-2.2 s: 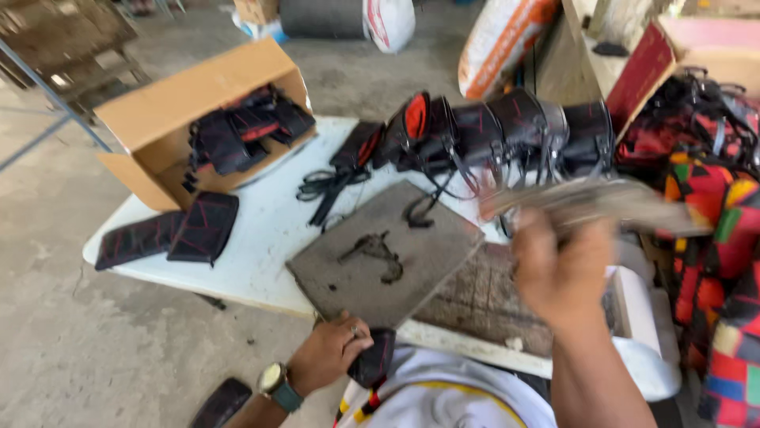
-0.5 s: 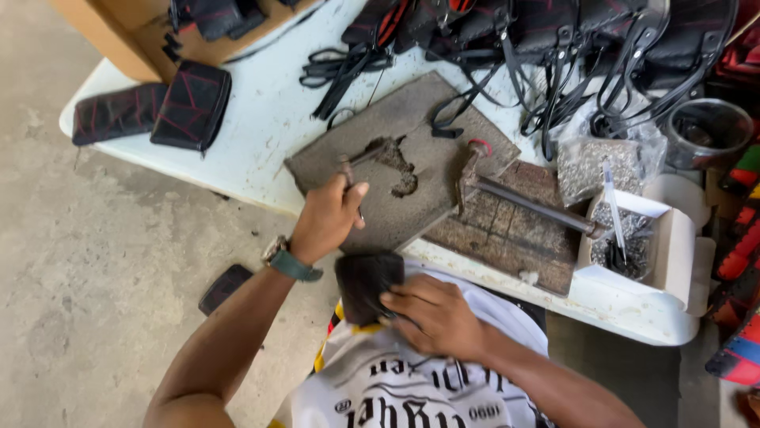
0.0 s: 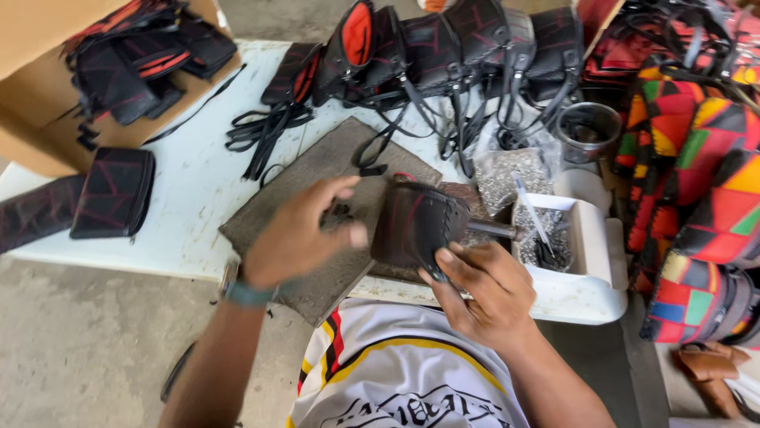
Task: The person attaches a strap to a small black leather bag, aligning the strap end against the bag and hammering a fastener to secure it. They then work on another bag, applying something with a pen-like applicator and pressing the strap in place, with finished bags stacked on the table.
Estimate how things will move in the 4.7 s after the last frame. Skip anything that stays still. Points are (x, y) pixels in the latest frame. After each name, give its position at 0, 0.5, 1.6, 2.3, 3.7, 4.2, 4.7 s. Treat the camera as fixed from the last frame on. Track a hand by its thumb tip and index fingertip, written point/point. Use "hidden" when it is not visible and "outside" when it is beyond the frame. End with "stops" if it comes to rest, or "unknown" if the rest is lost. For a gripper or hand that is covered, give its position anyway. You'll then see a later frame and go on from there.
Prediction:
black leather pouch with red lining: (418, 226) (415, 223) (398, 213) (389, 203) (357, 194) (358, 186) (352, 190)
thin metal punch: (309, 230) (333, 213) hidden hidden hidden hidden hidden
left hand: (360, 241)/(343, 198) (389, 246)/(402, 220) (399, 205)/(388, 181) (399, 206)/(392, 185) (361, 186)/(342, 163) (366, 201)/(344, 154) (362, 207)/(340, 156)
right hand: (423, 278)/(439, 259) (451, 246)/(443, 221) (531, 165)/(528, 157) (543, 183)/(544, 178) (378, 207)/(398, 189) (384, 201)/(402, 181) (380, 218)/(385, 190)

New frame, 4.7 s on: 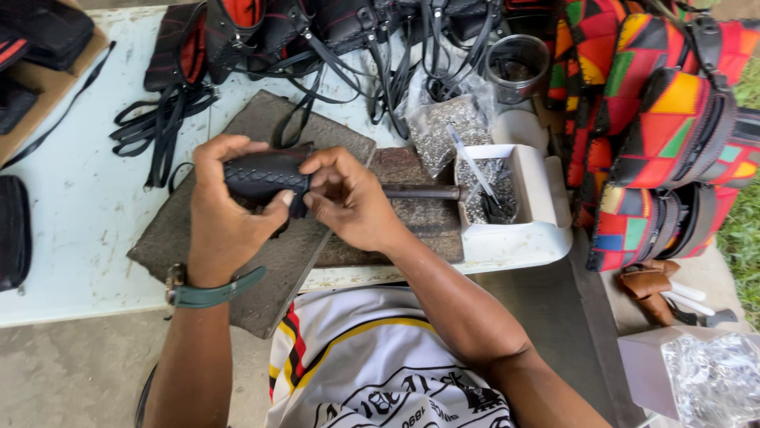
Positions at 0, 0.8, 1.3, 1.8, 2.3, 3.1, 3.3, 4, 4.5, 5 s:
black leather pouch with red lining: (268, 178) (263, 175) (263, 172) (260, 179) (268, 184) (293, 131) (292, 179) (241, 176) (260, 191) (253, 142)
left hand: (286, 196)/(241, 142) (280, 186)/(236, 143) (278, 183)/(236, 140) (256, 169)/(227, 154) (261, 173)/(228, 157) (276, 186)/(232, 161) (279, 195)/(267, 165) (270, 199)/(268, 188) (263, 200)/(267, 208) (271, 190)/(274, 184)
right hand: (310, 203)/(308, 172) (496, 129)/(492, 125) (499, 116)/(500, 113) (307, 175)/(322, 160) (301, 168)/(322, 156) (294, 185)/(303, 165) (322, 195)/(317, 174) (321, 224)/(323, 174) (314, 203)/(282, 178) (378, 177)/(383, 140)

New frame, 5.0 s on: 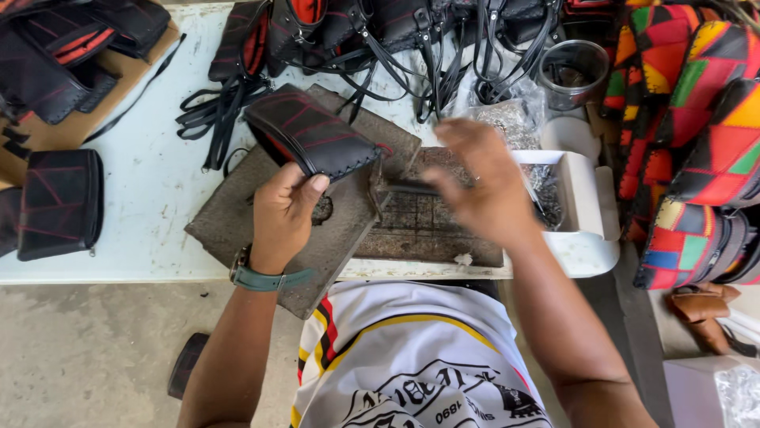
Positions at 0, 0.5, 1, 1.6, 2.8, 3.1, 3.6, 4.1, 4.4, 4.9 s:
black leather pouch with red lining: (311, 133) (323, 156) (331, 153) (326, 188) (314, 184) (327, 135) (404, 73) (355, 136) stops
small black leather tab: (346, 143) (346, 143) (346, 143) (346, 143) (346, 143) (346, 136) (346, 126) (261, 138) (355, 195) (416, 153)
left hand: (324, 180)/(326, 174) (338, 195)/(340, 186) (341, 194)/(341, 190) (322, 243)/(316, 240) (267, 194)/(257, 192) (278, 179)/(260, 168) (345, 139)/(335, 139) (263, 141)/(266, 124) (340, 198)/(337, 189) (231, 122)/(228, 117)
right hand: (428, 174)/(439, 138) (566, 157)/(575, 146) (558, 138)/(564, 125) (529, 119)/(535, 111) (342, 254)/(307, 230) (372, 137)/(352, 127) (465, 80)/(450, 54) (364, 177)/(348, 174) (366, 184)/(366, 173) (419, 156)/(416, 129)

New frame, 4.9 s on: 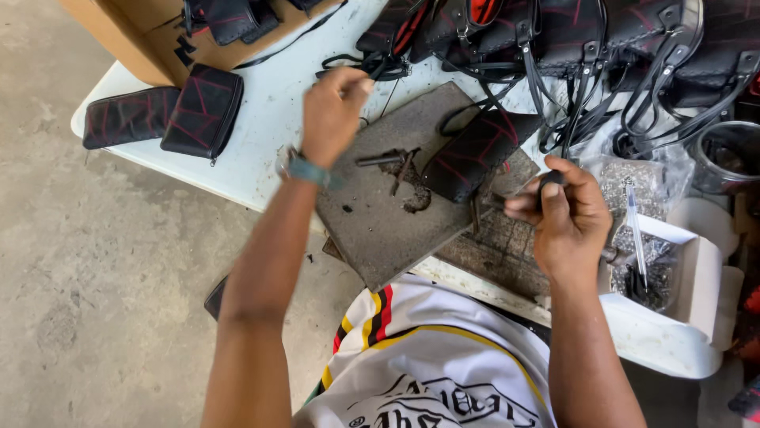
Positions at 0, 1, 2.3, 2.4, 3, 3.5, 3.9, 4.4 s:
grey square work mat: (410, 184) (410, 184) (413, 206) (415, 206) (412, 204) stops
small black leather tab: (550, 184) (533, 233) hidden hidden hidden hidden hidden hidden
black wrist strap with metal ring: (354, 76) (312, 104) (307, 117) (288, 116) (343, 66) (527, 165) (572, 193) (530, 189)
small black leather tab: hidden (310, 115) (342, 154) (332, 143) (307, 121) stops
left hand: (374, 96)/(372, 90) (300, 65)/(298, 63) (326, 150)/(333, 150) (312, 137)/(318, 137) (343, 27)/(336, 31) (526, 177)/(512, 164) (504, 249)/(502, 241) (479, 247)/(469, 244)
right hand: (544, 187)/(552, 161) (530, 216)/(526, 207) (436, 316)/(415, 264) (435, 316)/(415, 267) (446, 301)/(430, 271) (582, 137)/(576, 137) (680, 129)/(671, 138) (593, 148)/(595, 164)

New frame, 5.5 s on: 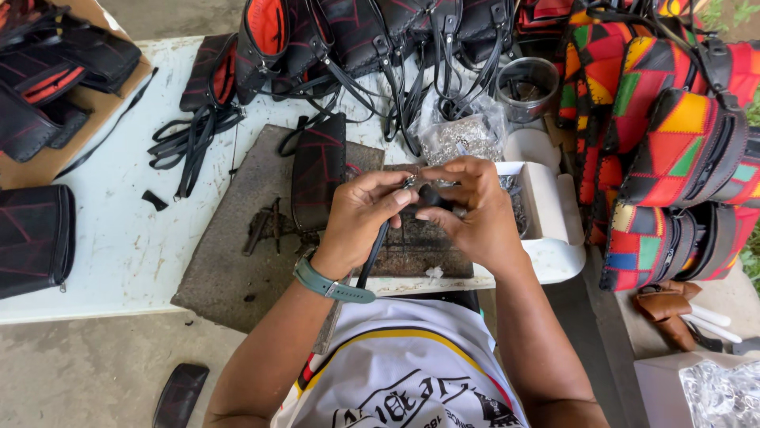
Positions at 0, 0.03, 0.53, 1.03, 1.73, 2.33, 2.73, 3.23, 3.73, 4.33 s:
small black leather tab: (430, 195) (428, 196) (420, 195) (411, 183) (402, 208) (403, 232) (396, 229) (385, 227) (395, 241) (391, 263)
black wrist strap with metal ring: (381, 235) (380, 237) (386, 249) (386, 251) (374, 255) (365, 233) (359, 236) (355, 235) (354, 265) (349, 266)
left hand: (406, 195)/(410, 179) (408, 196)/(411, 179) (404, 207)/(396, 197) (405, 205)/(396, 196) (381, 209)/(393, 195) (392, 245)/(391, 229) (387, 245)/(386, 225) (378, 245)/(378, 229) (380, 254)/(385, 235) (384, 279)/(374, 263)
right hand: (421, 211)/(451, 171) (420, 214)/(449, 173) (440, 177)/(456, 160) (423, 185)/(431, 176) (409, 219)/(415, 209) (403, 236)/(407, 229) (399, 236)/(404, 226) (386, 237)/(397, 232) (402, 251)/(405, 241) (395, 265)/(409, 250)

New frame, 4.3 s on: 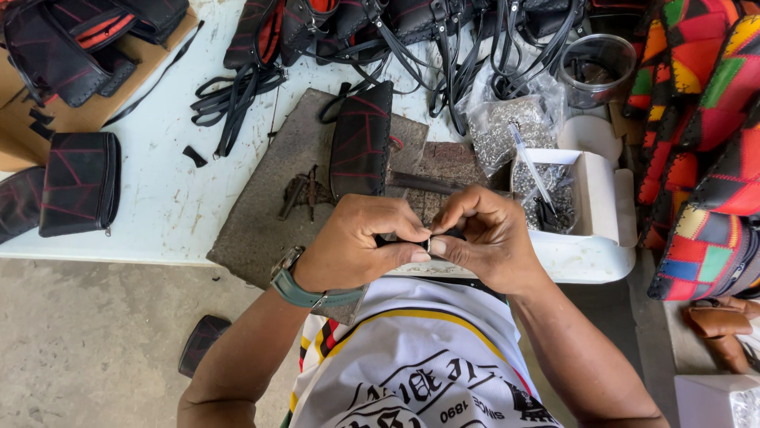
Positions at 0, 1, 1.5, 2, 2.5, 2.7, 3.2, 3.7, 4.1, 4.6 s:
small black leather tab: (432, 243) (439, 235) (434, 228) (441, 242) (444, 230) (436, 230) (426, 225) (425, 221) (419, 211) (443, 259)
black wrist strap with metal ring: (389, 240) (401, 236) (401, 233) (416, 280) (404, 226) (401, 229) (399, 233) (400, 250) (392, 249) (423, 254)
left hand: (424, 258)/(416, 240) (426, 247)/(428, 228) (415, 238)/(420, 215) (428, 256)/(431, 229) (420, 240)/(425, 215) (419, 241)/(425, 218) (426, 239)/(432, 215) (413, 231)/(419, 210) (409, 224)/(413, 203) (441, 260)/(441, 238)
right hand: (436, 245)/(452, 231) (444, 239)/(455, 238) (441, 240)/(454, 230) (446, 246)/(465, 244) (458, 247)/(471, 233) (454, 249)/(470, 240) (442, 242)/(459, 231) (448, 222)/(460, 186) (464, 205)/(462, 173) (448, 268)/(444, 244)

